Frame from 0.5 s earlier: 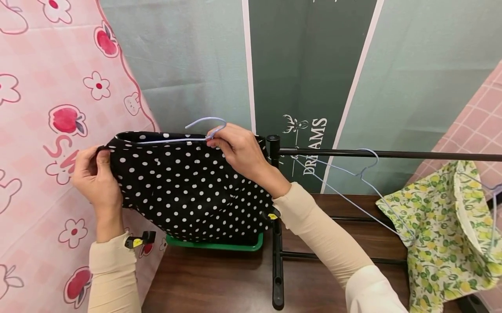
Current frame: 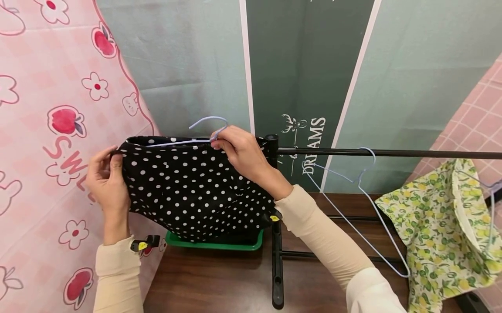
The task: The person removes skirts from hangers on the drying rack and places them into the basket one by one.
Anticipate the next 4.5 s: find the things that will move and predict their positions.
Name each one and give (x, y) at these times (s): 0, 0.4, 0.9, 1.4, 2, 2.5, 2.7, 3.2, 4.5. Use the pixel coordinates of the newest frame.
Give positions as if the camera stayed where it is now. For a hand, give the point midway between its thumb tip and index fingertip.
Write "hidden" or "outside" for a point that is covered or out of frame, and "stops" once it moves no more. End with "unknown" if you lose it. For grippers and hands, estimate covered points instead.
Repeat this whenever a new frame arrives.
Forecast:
black polka dot skirt: (198, 189) (207, 189) (210, 194) (214, 197) (214, 200) (214, 200) (215, 200) (214, 201) (211, 203)
light blue wire hanger: (214, 139) (225, 135) (230, 137) (233, 138) (239, 140) (240, 141) (241, 141) (242, 141) (245, 141)
left hand: (117, 149) (132, 150) (141, 152) (146, 161) stops
right hand: (215, 142) (227, 138) (232, 139) (237, 140) (243, 142) (243, 143) (243, 143) (243, 142) (247, 140)

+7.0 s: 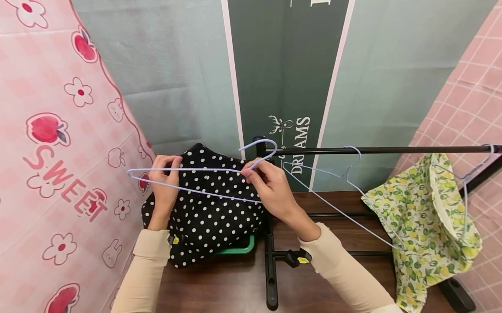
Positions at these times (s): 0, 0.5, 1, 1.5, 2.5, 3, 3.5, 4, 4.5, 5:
black polka dot skirt: (206, 205) (206, 203) (205, 198) (197, 191) (191, 198) (199, 202) (202, 206) (206, 210) (213, 211) (218, 212)
light blue wire hanger: (245, 174) (265, 178) (286, 181) (311, 185) (335, 194) (341, 192) (343, 191) (342, 188) (338, 187) (335, 186)
left hand: (181, 157) (172, 157) (156, 153) (141, 146) (150, 134) (178, 142) (196, 149) (207, 153) (217, 159) (225, 167)
right hand: (249, 174) (270, 177) (291, 177) (319, 182) (346, 192) (354, 191) (357, 191) (353, 189) (349, 188) (347, 185)

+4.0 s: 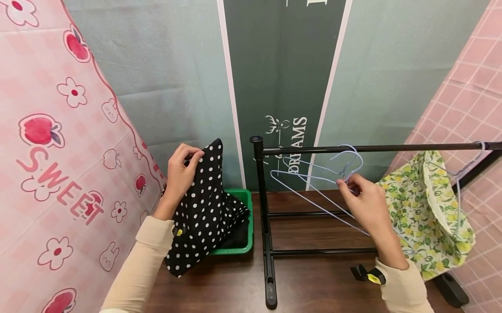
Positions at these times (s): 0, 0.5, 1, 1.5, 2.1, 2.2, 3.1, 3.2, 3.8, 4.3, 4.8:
black polka dot skirt: (204, 210) (211, 211) (216, 212) (220, 218) (222, 220) (222, 221) (207, 215) stops
light blue wire hanger: (338, 187) (335, 186) (331, 184) (330, 183) (325, 183) (324, 183) (318, 183) (317, 183) (314, 186) (313, 188) (315, 191)
left hand: (204, 153) (214, 159) (222, 166) (233, 179) (237, 190) (237, 192) (251, 191) (255, 189) (267, 183) (271, 185) (271, 185)
right hand: (350, 187) (346, 186) (343, 183) (341, 176) (333, 173) (333, 173) (323, 170) (321, 171) (317, 173) stops

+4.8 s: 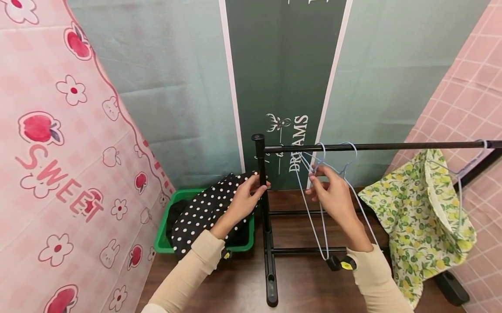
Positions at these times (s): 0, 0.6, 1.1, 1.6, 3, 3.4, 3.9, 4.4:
right hand: (317, 174) (323, 176) (333, 178) (351, 178) (409, 183) (426, 180) (459, 173) (475, 174)

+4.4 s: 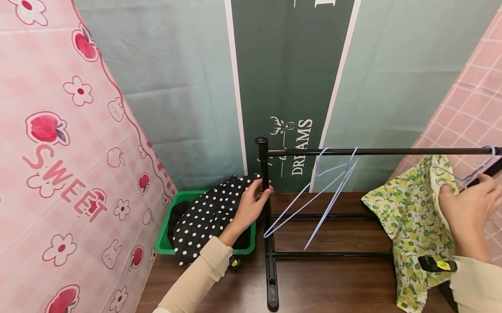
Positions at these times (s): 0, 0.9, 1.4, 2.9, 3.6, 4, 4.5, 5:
lemon print skirt: (417, 226) (416, 225) (415, 227) (416, 222) (411, 222) (410, 224) (406, 227) (374, 181)
light blue wire hanger: (466, 181) (462, 180) (459, 180) (468, 175) (474, 173) (477, 175) (478, 178) (445, 157)
left hand: (276, 188) (276, 188) (275, 188) (276, 188) (277, 187) (276, 188) (276, 187) (286, 177)
right hand: (482, 181) (478, 184) (474, 184) (481, 174) (491, 170) stops

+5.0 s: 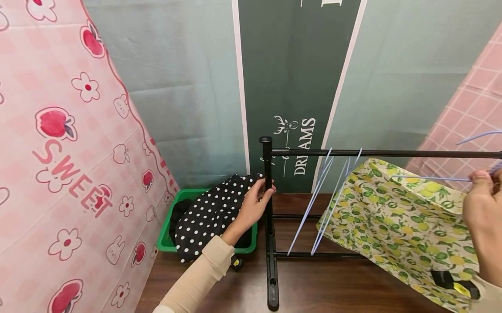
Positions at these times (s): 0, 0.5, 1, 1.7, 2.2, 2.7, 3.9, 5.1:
lemon print skirt: (404, 224) (399, 226) (396, 221) (387, 220) (392, 218) (400, 217) (357, 201) (328, 190)
light blue wire hanger: (478, 178) (477, 181) (476, 180) (460, 176) (450, 174) (450, 174) (389, 155) (351, 146)
left hand: (279, 187) (279, 187) (286, 181) (285, 180) (284, 177) (301, 177) (299, 164) (273, 151)
right hand: (498, 173) (497, 175) (494, 176) (466, 173) (464, 170) (461, 165) (396, 148) (352, 141)

